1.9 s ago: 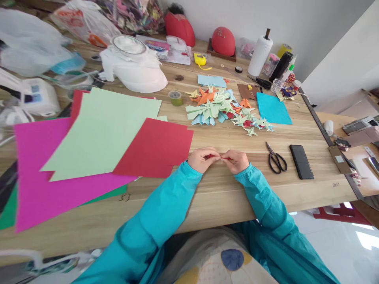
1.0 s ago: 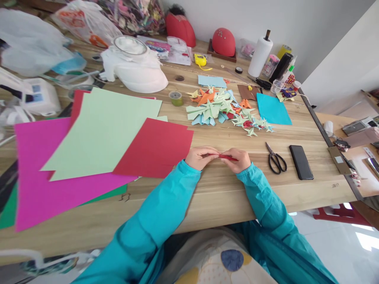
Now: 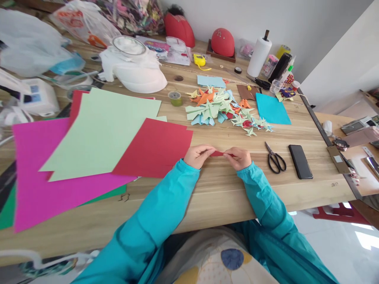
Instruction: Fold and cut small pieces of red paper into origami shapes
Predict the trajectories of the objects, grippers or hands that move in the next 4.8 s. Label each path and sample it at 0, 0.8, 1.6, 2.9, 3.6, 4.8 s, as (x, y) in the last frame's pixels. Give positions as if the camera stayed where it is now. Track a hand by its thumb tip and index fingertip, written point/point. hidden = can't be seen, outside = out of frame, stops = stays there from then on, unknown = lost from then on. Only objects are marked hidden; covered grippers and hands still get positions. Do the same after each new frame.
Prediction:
left hand: (215, 149)/(217, 151) (215, 150)/(215, 150) (219, 157)/(222, 157) (212, 147)/(214, 147) (212, 148)/(213, 147) (220, 157)/(221, 157)
right hand: (225, 154)/(222, 156) (224, 155)/(222, 152) (221, 159)/(219, 156) (227, 152)/(224, 151) (227, 152)/(227, 149) (221, 157)/(217, 157)

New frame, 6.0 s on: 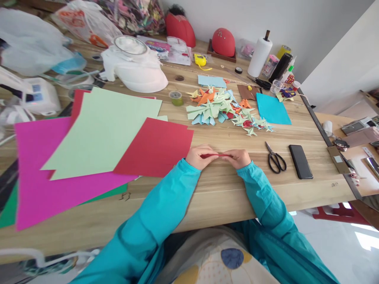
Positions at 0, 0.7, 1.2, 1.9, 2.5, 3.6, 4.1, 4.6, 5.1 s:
small folded red paper: (216, 155) (220, 157) (221, 156) (221, 156) (216, 154) (218, 157) (217, 149) (224, 149) (224, 149)
left hand: (220, 156)/(220, 156) (221, 158)/(222, 155) (220, 157)/(221, 157) (219, 156)/(220, 155) (219, 156)/(219, 154) (220, 155)/(222, 156) (214, 145)/(217, 142) (218, 152)/(219, 143) (222, 155)/(221, 154)
right hand: (222, 157)/(220, 156) (222, 158)/(220, 159) (221, 158)/(221, 160) (221, 158)/(221, 158) (223, 157)/(222, 153) (223, 157)/(221, 156) (230, 148)/(226, 137) (227, 149)/(225, 145) (224, 154)/(224, 149)

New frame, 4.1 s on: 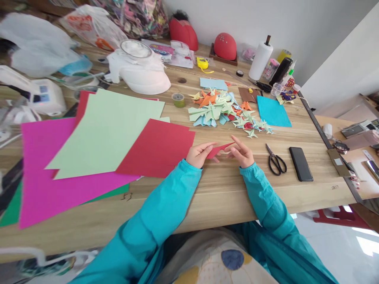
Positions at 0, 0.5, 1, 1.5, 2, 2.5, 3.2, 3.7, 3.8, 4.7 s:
left hand: (215, 147)/(218, 143) (219, 153)/(221, 144) (223, 156)/(222, 156) (223, 154)/(221, 154) (224, 154)/(222, 154) (224, 155)/(220, 155) (221, 152)/(214, 151) (224, 158)/(221, 153) stops
right hand: (231, 150)/(227, 138) (228, 151)/(226, 146) (225, 156)/(225, 150) stops

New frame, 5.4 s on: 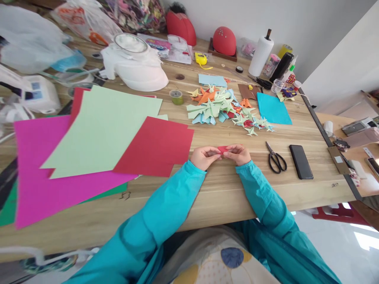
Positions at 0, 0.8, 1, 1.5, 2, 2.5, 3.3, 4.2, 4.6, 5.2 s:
small folded red paper: (223, 150) (223, 150) (223, 150) (223, 151) (222, 151) (222, 150) (222, 150) (223, 150) (221, 158) (225, 156)
left hand: (223, 156)/(220, 153) (223, 156)/(221, 154) (223, 156)/(220, 153) (223, 156)/(220, 155) (222, 155)/(219, 155) (223, 155)/(219, 154) (223, 155)/(215, 151) (218, 149)/(214, 147) (224, 158)/(225, 153) (224, 157)/(224, 155)
right hand: (224, 154)/(227, 149) (223, 155)/(227, 151) (225, 154)/(228, 151) (223, 156)/(227, 152) (222, 156)/(226, 152) (222, 155)/(227, 152) (222, 155)/(226, 151) (227, 154)/(227, 148) (226, 161)/(225, 158) (226, 153)/(226, 152)

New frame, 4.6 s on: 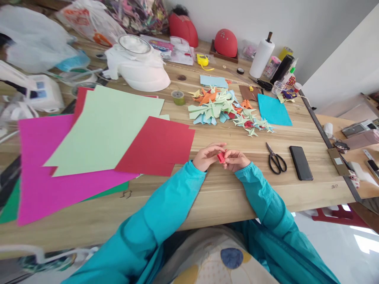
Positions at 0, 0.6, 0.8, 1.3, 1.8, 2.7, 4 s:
small folded red paper: (222, 158) (226, 156) (227, 148) (223, 152) (218, 149) stops
left hand: (224, 158)/(225, 153) (225, 157)/(225, 155) (216, 145)/(217, 136) (226, 157)/(227, 148) (223, 151)/(221, 143) (223, 152)/(222, 146) (224, 154)/(221, 145)
right hand: (227, 161)/(225, 158) (226, 153)/(227, 152) (233, 145)/(234, 146) (227, 149)/(227, 149) (223, 157)/(222, 153) (222, 156)/(224, 154) (225, 151)/(228, 150)

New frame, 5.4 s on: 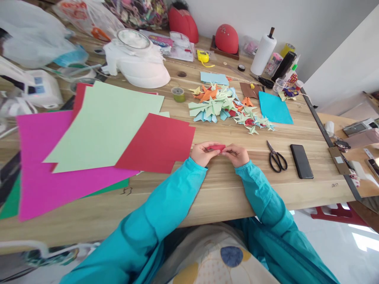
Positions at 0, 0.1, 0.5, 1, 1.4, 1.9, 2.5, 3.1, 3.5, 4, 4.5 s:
right hand: (221, 154)/(221, 155) (221, 153)/(220, 154) (221, 153)/(222, 155) (221, 155)/(224, 152) (224, 152)/(225, 151) (223, 153)/(226, 150) (223, 152)/(226, 150) (225, 151)/(225, 149) (223, 153)/(225, 150) (222, 154)/(227, 148) (225, 153)/(226, 146)

